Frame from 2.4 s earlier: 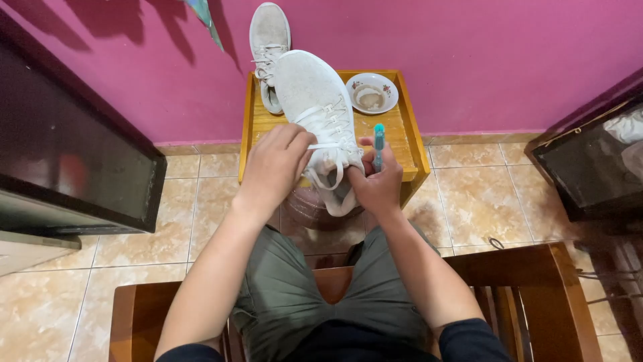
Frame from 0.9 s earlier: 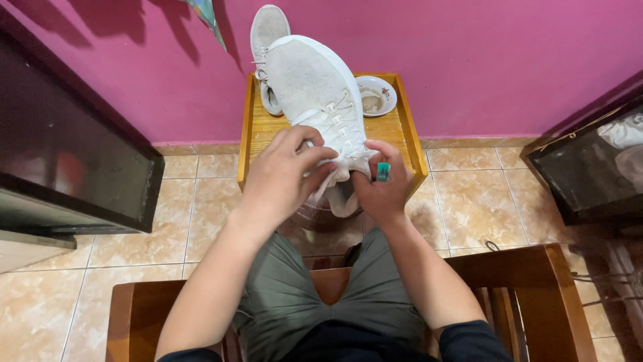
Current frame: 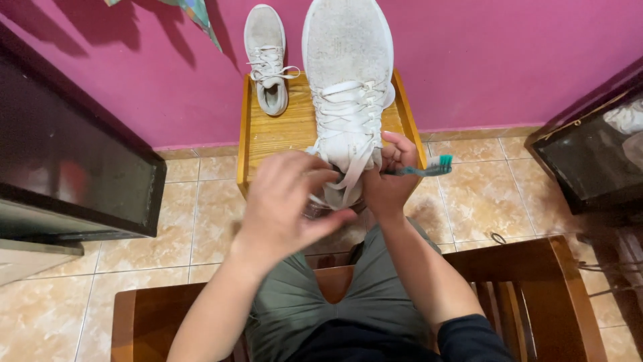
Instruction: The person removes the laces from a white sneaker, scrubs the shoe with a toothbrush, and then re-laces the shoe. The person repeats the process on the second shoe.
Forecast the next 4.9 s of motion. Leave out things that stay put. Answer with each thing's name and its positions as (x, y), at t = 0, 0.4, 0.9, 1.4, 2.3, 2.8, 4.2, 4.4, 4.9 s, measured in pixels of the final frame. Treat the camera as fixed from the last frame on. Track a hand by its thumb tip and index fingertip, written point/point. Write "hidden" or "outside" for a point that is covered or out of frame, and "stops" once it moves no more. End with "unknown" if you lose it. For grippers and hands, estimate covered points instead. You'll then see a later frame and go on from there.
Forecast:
white sneaker: (347, 101) (342, 100) (355, 102) (339, 104) (322, 143) (317, 105) (331, 110) (332, 108) (342, 106)
teal toothbrush: (420, 169) (415, 176) (432, 168) (425, 152) (389, 153) (381, 153) (418, 169) (421, 166) (427, 177)
white shoelace: (346, 136) (343, 136) (286, 162) (339, 124) (338, 145) (334, 136) (337, 126) (329, 130) (344, 123)
left hand: (356, 212)/(336, 176) (346, 183)/(340, 174) (199, 154)/(215, 162) (317, 191)/(318, 174) (351, 95)/(354, 71) (330, 148)/(327, 144) (335, 144)/(334, 127) (316, 137)/(319, 131) (344, 137)/(340, 132)
right hand: (373, 151)/(386, 133) (369, 154)/(386, 137) (379, 153)/(396, 137) (365, 149)/(377, 135) (347, 164)/(367, 172) (349, 163)/(356, 166) (363, 157)/(372, 146) (368, 157)/(375, 143) (370, 159)/(379, 146)

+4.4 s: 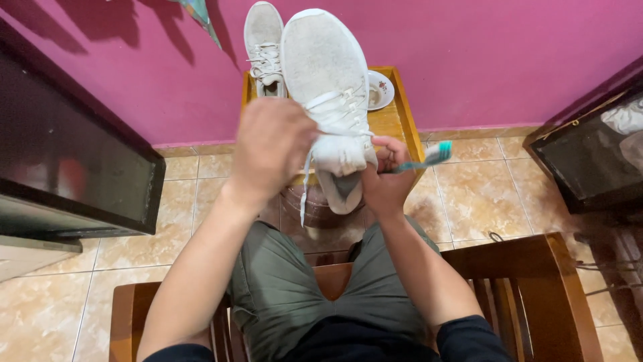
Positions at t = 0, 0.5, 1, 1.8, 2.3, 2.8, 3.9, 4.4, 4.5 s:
white sneaker: (332, 106) (342, 104) (343, 108) (358, 175) (352, 219) (337, 244) (346, 241) (342, 251) (342, 248)
teal toothbrush: (420, 163) (426, 175) (424, 159) (464, 241) (443, 279) (406, 265) (422, 277) stops
white shoelace: (330, 126) (344, 120) (319, 129) (351, 231) (345, 266) (340, 268) (351, 256) (336, 255) (341, 259)
left hand: (316, 133)/(319, 127) (344, 134)/(340, 128) (293, 122)/(275, 89) (343, 291)/(338, 289) (335, 278)/(332, 278) (339, 254)/(333, 252) (340, 272)/(330, 269) (338, 281)/(316, 268) (337, 280)/(327, 277)
right hand: (368, 154)/(374, 140) (370, 156)/(379, 143) (373, 161)/(382, 142) (385, 227)/(400, 217) (383, 264)/(394, 254) (368, 280)/(370, 265) (377, 285)/(381, 268) (376, 290)/(376, 273) (376, 290)/(377, 273)

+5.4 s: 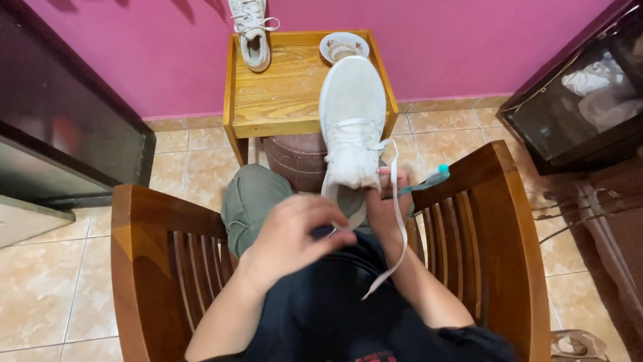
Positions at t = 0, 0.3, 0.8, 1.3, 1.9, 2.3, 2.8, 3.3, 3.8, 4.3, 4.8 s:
white sneaker: (352, 139) (316, 163) (330, 153) (324, 157) (329, 153) (322, 160) (323, 160) (365, 136) (340, 149) (324, 159) (336, 151)
teal toothbrush: (421, 185) (390, 217) (420, 185) (403, 207) (406, 198) (407, 199) (403, 207) (440, 177) (422, 196) (392, 214) (414, 194)
white shoelace: (362, 143) (335, 168) (334, 158) (330, 160) (326, 161) (324, 162) (330, 163) (308, 165) (329, 164) (318, 164) (332, 155)
left hand: (355, 237)/(347, 225) (318, 188)/(324, 179) (310, 177)/(311, 176) (336, 200)/(321, 175) (313, 182)/(295, 151) (303, 178)/(299, 175) (324, 183)/(319, 171) (205, 161)/(210, 157) (320, 192)/(320, 186) (303, 173)/(302, 174) (328, 168)/(316, 155)
right hand: (368, 182)/(379, 172) (355, 206)/(355, 188) (364, 184)/(371, 174) (360, 197)/(365, 184) (363, 180)/(370, 176) (357, 190)/(365, 181) (358, 195)/(365, 183) (383, 182)/(396, 169) (366, 184)/(378, 175) (354, 207)/(355, 190) (367, 192)/(372, 177)

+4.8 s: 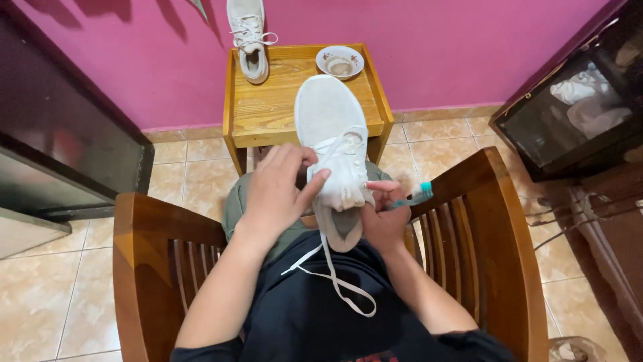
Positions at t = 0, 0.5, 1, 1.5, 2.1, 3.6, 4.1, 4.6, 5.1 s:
white sneaker: (334, 158) (334, 162) (337, 160) (343, 154) (342, 156) (321, 167) (328, 163) (319, 169) (316, 174)
teal toothbrush: (410, 199) (391, 199) (416, 202) (421, 196) (416, 183) (389, 226) (402, 211) (378, 210) (389, 205)
white shoelace: (330, 161) (336, 155) (329, 155) (326, 148) (324, 146) (323, 167) (323, 164) (315, 169) (311, 170)
left hand: (326, 174)/(314, 161) (327, 137)/(324, 133) (325, 164)/(312, 163) (329, 167)/(305, 159) (278, 148)/(276, 149) (300, 178)/(297, 179) (296, 175)/(292, 170) (291, 174)/(294, 170) (294, 178)/(274, 161)
right hand: (364, 198)/(369, 183) (354, 200)/(360, 189) (366, 196)/(373, 183) (375, 191)/(380, 179) (375, 193)/(376, 180) (354, 206)/(357, 195) (361, 200)/(365, 188) (349, 212)/(348, 196) (355, 208)/(351, 192)

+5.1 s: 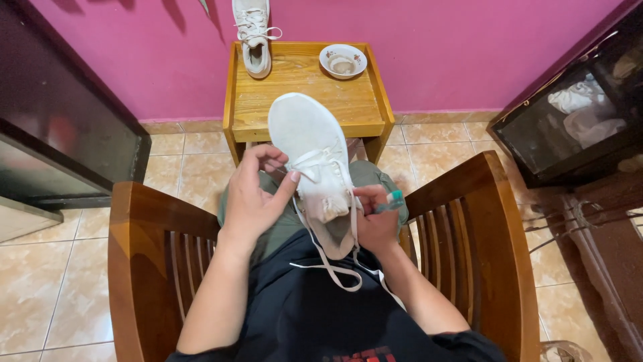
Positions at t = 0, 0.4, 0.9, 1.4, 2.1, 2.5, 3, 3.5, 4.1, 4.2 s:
white sneaker: (316, 171) (316, 169) (319, 168) (319, 171) (332, 160) (323, 167) (338, 158) (321, 167) (348, 149) (356, 144)
teal toothbrush: (389, 204) (385, 209) (395, 204) (384, 217) (398, 226) (395, 211) (410, 224) (383, 206) (416, 202) (422, 202)
white shoelace: (313, 167) (314, 166) (304, 170) (309, 169) (310, 165) (279, 169) (325, 169) (306, 169) (336, 203) (354, 215)
left hand: (297, 174)/(277, 156) (295, 176)/(295, 174) (274, 173)/(265, 157) (298, 174)/(291, 176) (310, 167)/(302, 165) (157, 125)/(168, 120) (309, 186)/(317, 159) (292, 163)/(298, 164) (324, 208)/(334, 199) (369, 255)/(373, 235)
right hand: (355, 206)/(351, 190) (353, 209)/(351, 192) (356, 205)/(354, 189) (354, 209)/(352, 196) (362, 201)/(365, 192) (360, 204)/(358, 192) (368, 197)/(374, 192) (354, 206)/(353, 193) (374, 189)/(380, 179) (379, 187)/(387, 178)

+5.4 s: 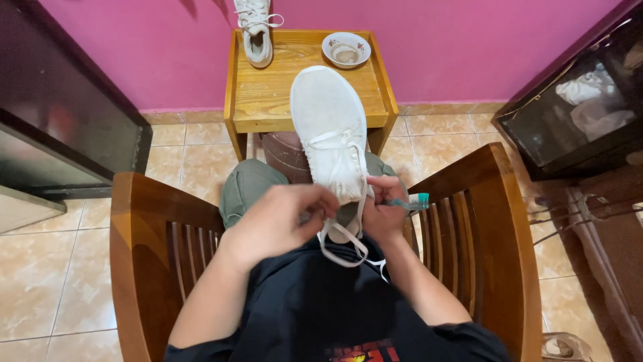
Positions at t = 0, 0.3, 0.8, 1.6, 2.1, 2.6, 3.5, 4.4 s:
white sneaker: (333, 149) (326, 155) (318, 118) (319, 160) (323, 159) (324, 161) (339, 149) (356, 140)
teal toothbrush: (406, 204) (400, 205) (380, 135) (382, 177) (377, 178) (381, 171) (407, 171) (425, 170)
white shoelace: (340, 216) (336, 165) (320, 108) (313, 154) (327, 156) (301, 148) (297, 141) (307, 165)
left hand: (323, 217)/(335, 213) (320, 157)/(321, 148) (302, 96)/(302, 101) (287, 149)/(288, 148) (315, 159)/(322, 143) (235, 142)/(235, 139) (222, 137)/(222, 136) (222, 137)/(222, 133)
right hand: (365, 193)/(366, 181) (360, 196)/(359, 182) (341, 142)/(344, 134) (348, 187)/(349, 177) (346, 188)/(349, 177) (349, 185)/(351, 175) (363, 179)/(368, 168) (376, 176)/(383, 164)

